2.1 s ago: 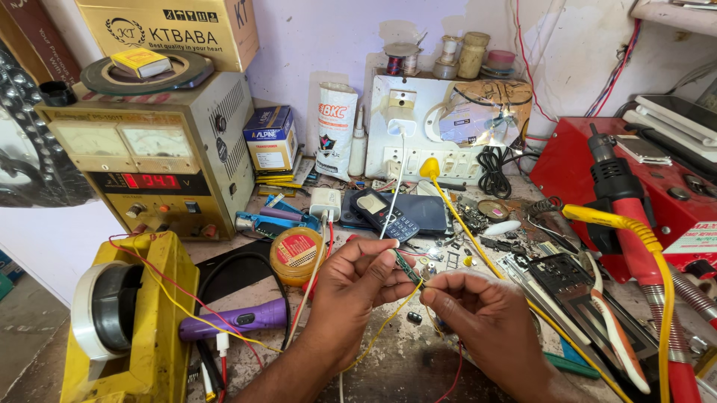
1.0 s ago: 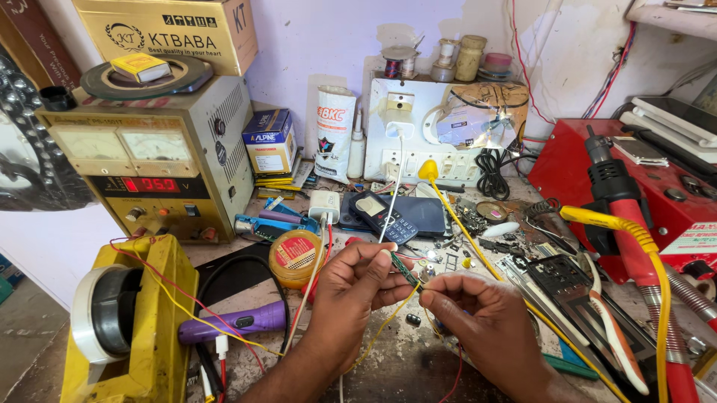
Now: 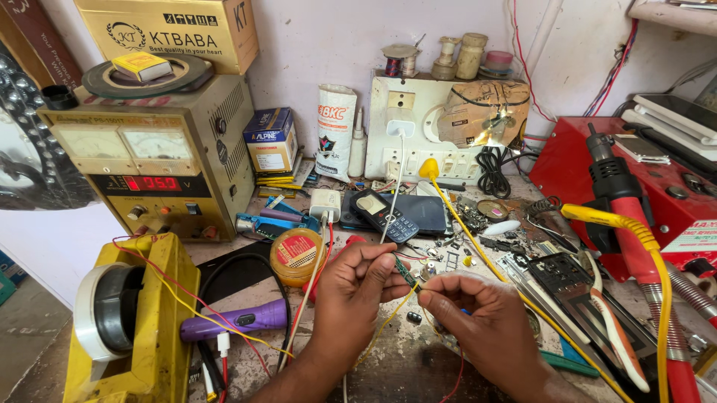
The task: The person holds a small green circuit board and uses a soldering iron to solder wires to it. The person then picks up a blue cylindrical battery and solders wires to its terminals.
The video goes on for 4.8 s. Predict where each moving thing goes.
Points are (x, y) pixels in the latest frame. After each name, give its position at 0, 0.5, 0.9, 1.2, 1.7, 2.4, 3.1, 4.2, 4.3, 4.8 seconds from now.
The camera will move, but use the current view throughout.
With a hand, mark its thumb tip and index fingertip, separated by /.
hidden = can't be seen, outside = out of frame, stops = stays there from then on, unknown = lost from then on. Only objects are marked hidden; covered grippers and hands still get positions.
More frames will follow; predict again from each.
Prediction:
small green circuit board: (406, 273) (405, 272) (407, 273) (407, 272) (381, 255) (385, 257) (404, 267) (399, 260) stops
yellow soldering iron: (594, 215) (594, 215) (594, 215) (594, 215) (594, 215) (594, 215) (594, 215) (583, 273) (583, 274) (574, 274)
thin yellow lead wire: (382, 328) (383, 325) (384, 328) (384, 328) (363, 333) (369, 324) (375, 331) (362, 329) stops
left hand: (388, 259)/(396, 252) (385, 259)/(396, 251) (388, 260)/(395, 251) (388, 261)/(395, 250) (368, 243)/(364, 228) (366, 245)/(371, 230) (383, 254)/(390, 246) (383, 253)/(383, 240) stops
right hand: (428, 300)/(423, 295) (427, 299)/(424, 297) (430, 299)/(425, 297) (430, 299)/(427, 294) (437, 299)/(434, 280) (419, 308)/(419, 292) (475, 260)/(492, 231) (567, 267)/(568, 252) (564, 270)/(565, 255) (558, 270)/(557, 260)

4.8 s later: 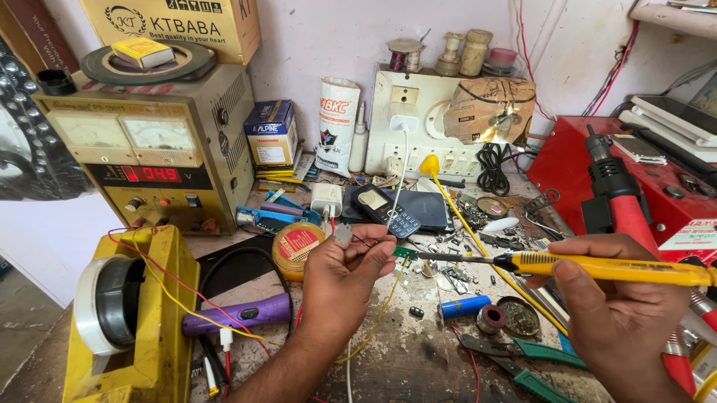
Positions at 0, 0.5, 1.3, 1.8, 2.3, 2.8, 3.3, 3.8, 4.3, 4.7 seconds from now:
small green circuit board: (404, 253) (405, 252) (401, 246) (379, 237) (373, 267) (403, 320) (452, 351) stops
yellow soldering iron: (583, 268) (578, 268) (561, 282) (713, 201) (585, 203) (593, 210) stops
blue cylindrical battery: (464, 306) (464, 306) (464, 306) (464, 306) (464, 306) (459, 313) (476, 273) (482, 278) (432, 343) (393, 273)
thin yellow lead wire: (376, 321) (376, 323) (389, 370) stops
left hand: (388, 247)/(388, 234) (387, 248)/(387, 236) (384, 244)/(379, 236) (359, 219)/(350, 203) (376, 232)/(378, 215) (401, 294)/(385, 273) (419, 353)/(421, 302) (400, 348)/(376, 314) (450, 345)/(453, 325) (403, 275)/(404, 253)
right hand: (564, 265)/(562, 254) (563, 265)/(561, 251) (540, 272)/(543, 259) (686, 190)/(685, 186) (556, 211)/(577, 194) (452, 322)/(442, 291) (489, 265)/(480, 250) (489, 279)/(484, 262) (494, 380)/(499, 343) (534, 384)/(532, 356)

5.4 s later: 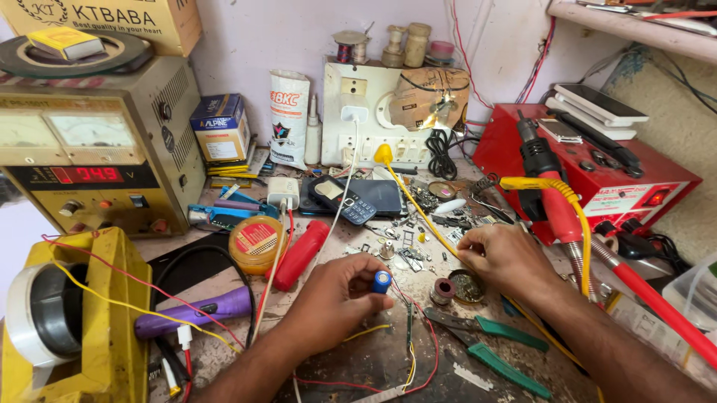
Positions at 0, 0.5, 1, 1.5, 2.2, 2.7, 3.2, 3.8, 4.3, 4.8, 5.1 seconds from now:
blue cylindrical battery: (380, 285) (378, 281) (380, 291) (363, 264) (364, 268) (371, 276) stops
small grey metal blade: (473, 377) (473, 377) (445, 325) (417, 271) (387, 267) (399, 260) (376, 273) (368, 275) hidden hidden hidden
left hand: (390, 304)/(388, 282) (381, 304)/(383, 287) (386, 310)/(396, 289) (356, 242)/(366, 244) (361, 246)/(361, 253) (385, 295)/(378, 272) (387, 298)/(374, 279) stops
right hand: (460, 256)/(462, 248) (468, 299)/(469, 279) (478, 388)/(470, 369) (428, 282)/(421, 250) (405, 282)/(392, 265) (411, 276)/(402, 259) (390, 281)/(381, 271) (385, 276)/(379, 266) (387, 278)/(382, 269) (393, 278)/(388, 269) (392, 280)/(386, 271)

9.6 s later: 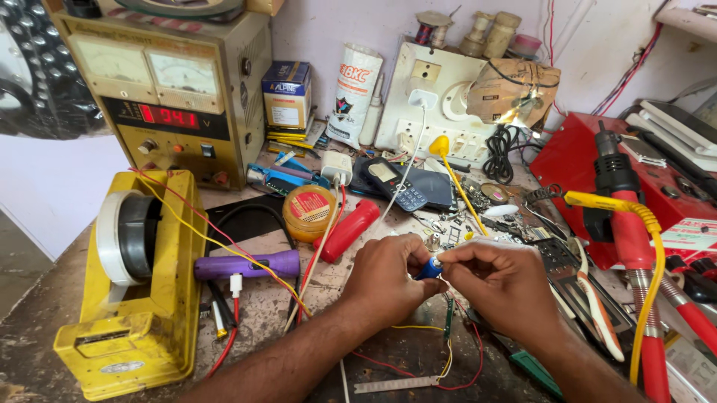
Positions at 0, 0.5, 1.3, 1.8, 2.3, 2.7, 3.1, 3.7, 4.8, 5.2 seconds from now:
blue cylindrical battery: (430, 269) (424, 266) (424, 255) (432, 268) stops
left hand: (442, 287)/(425, 271) (439, 290)/(421, 267) (442, 271)/(446, 249) (432, 285)/(441, 264) stops
right hand: (450, 270)/(442, 261) (464, 258)/(458, 250) (470, 263)/(461, 252) (454, 274)/(448, 259) (449, 270)/(447, 259) stops

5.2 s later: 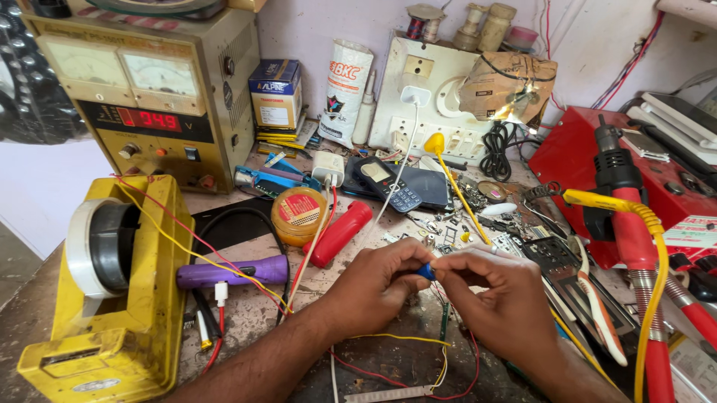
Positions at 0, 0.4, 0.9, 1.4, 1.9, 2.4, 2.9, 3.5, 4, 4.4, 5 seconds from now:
right hand: (445, 272)/(441, 262) (442, 273)/(438, 262) (444, 272)/(439, 263) (444, 273)/(439, 263) (443, 273)/(439, 265) (441, 273)/(437, 263) (442, 272)/(438, 264) (443, 273)/(439, 264) (443, 273)/(439, 264) (476, 248)/(472, 238) (469, 265)/(468, 254)

